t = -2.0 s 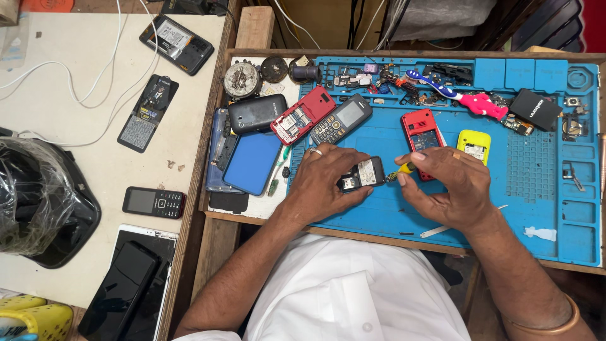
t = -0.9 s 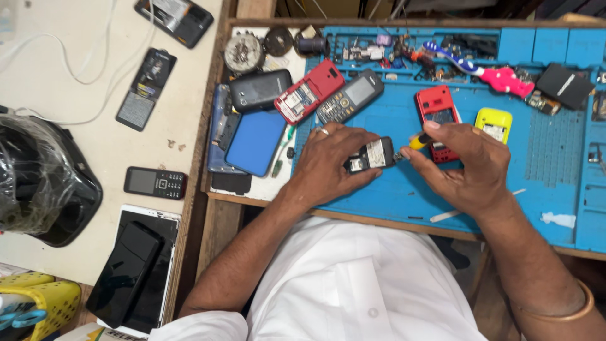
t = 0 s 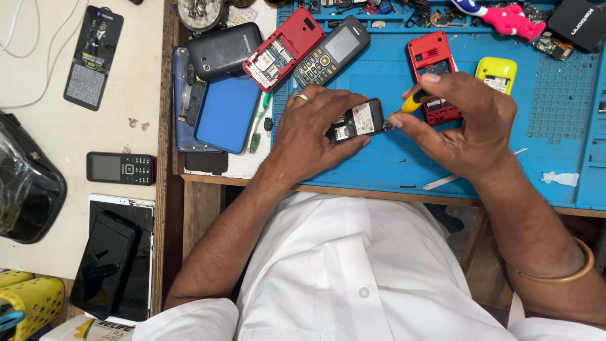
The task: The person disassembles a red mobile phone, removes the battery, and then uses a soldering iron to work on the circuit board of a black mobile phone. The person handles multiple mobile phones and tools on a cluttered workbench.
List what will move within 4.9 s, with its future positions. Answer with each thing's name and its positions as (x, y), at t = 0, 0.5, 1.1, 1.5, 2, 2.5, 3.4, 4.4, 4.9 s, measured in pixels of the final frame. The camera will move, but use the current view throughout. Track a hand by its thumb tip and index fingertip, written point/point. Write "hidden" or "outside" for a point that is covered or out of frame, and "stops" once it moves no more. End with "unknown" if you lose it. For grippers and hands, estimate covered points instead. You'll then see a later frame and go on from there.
black phone with open back: (350, 122) (352, 123) (351, 125) (350, 125) (351, 125) (352, 126) (351, 134) (354, 91) (353, 91)
yellow and black screwdriver: (411, 103) (410, 104) (412, 106) (412, 110) (434, 104) (434, 101) (429, 106) (416, 139) (413, 141)
left hand: (367, 143)/(363, 100) (367, 143)/(365, 102) (368, 144)/(364, 103) (367, 146)/(364, 104) (369, 146)/(366, 102) (369, 148)/(370, 103) (369, 157)/(362, 110) (310, 101)/(317, 62) (306, 100)/(317, 62)
right hand: (391, 116)/(431, 78) (404, 120)/(426, 79) (396, 113)/(429, 83) (396, 121)/(428, 90) (433, 104)/(450, 76) (434, 93)/(448, 67) (413, 103)/(405, 96) (409, 109)/(405, 123) (405, 112)/(402, 126)

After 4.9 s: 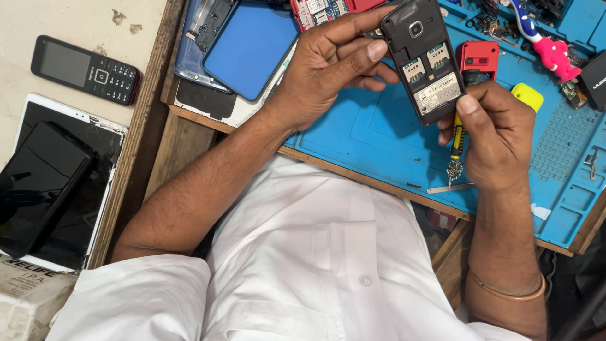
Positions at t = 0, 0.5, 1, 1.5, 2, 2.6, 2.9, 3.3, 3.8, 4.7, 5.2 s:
black phone with open back: (423, 60) (416, 62) (417, 64) (411, 66) (404, 74) (422, 68) (390, 59) (383, 59) (383, 55) (388, 88) (390, 96)
yellow and black screwdriver: (459, 133) (444, 139) (440, 137) (440, 138) (470, 107) (498, 100) (495, 101) (494, 98) (491, 94) (477, 92) (495, 85)
left hand: (376, 51)/(394, 11) (375, 49)/(392, 15) (377, 50)/(394, 16) (385, 54)/(395, 19) (400, 84)/(402, 44) (405, 106)/(419, 88) (388, 64)/(388, 34) (363, 40)/(365, 24) (364, 32)/(366, 19) (387, 81)/(394, 46) (399, 117)/(403, 68)
right hand: (467, 101)/(449, 114) (440, 116)/(433, 119) (430, 120)/(430, 120) (433, 118)/(430, 117) (472, 92)/(475, 82) (503, 83)/(504, 76) (502, 82)/(506, 75) (507, 81)/(510, 65) (505, 84)/(515, 60) (479, 87)/(485, 58) (497, 82)/(568, 32)

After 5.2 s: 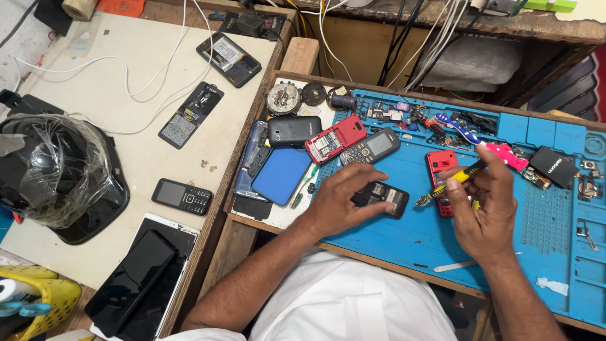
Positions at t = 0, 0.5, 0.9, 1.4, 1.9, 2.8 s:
yellow and black screwdriver: (450, 183) (463, 177) (447, 184) (445, 185) (438, 193) (438, 191)
left hand: (389, 211)/(385, 178) (395, 222)/(387, 185) stops
right hand: (452, 181)/(479, 147) (462, 176)/(494, 148) (443, 182)/(467, 157) (444, 185)/(469, 163) (426, 203)/(457, 176) (436, 195)/(454, 174)

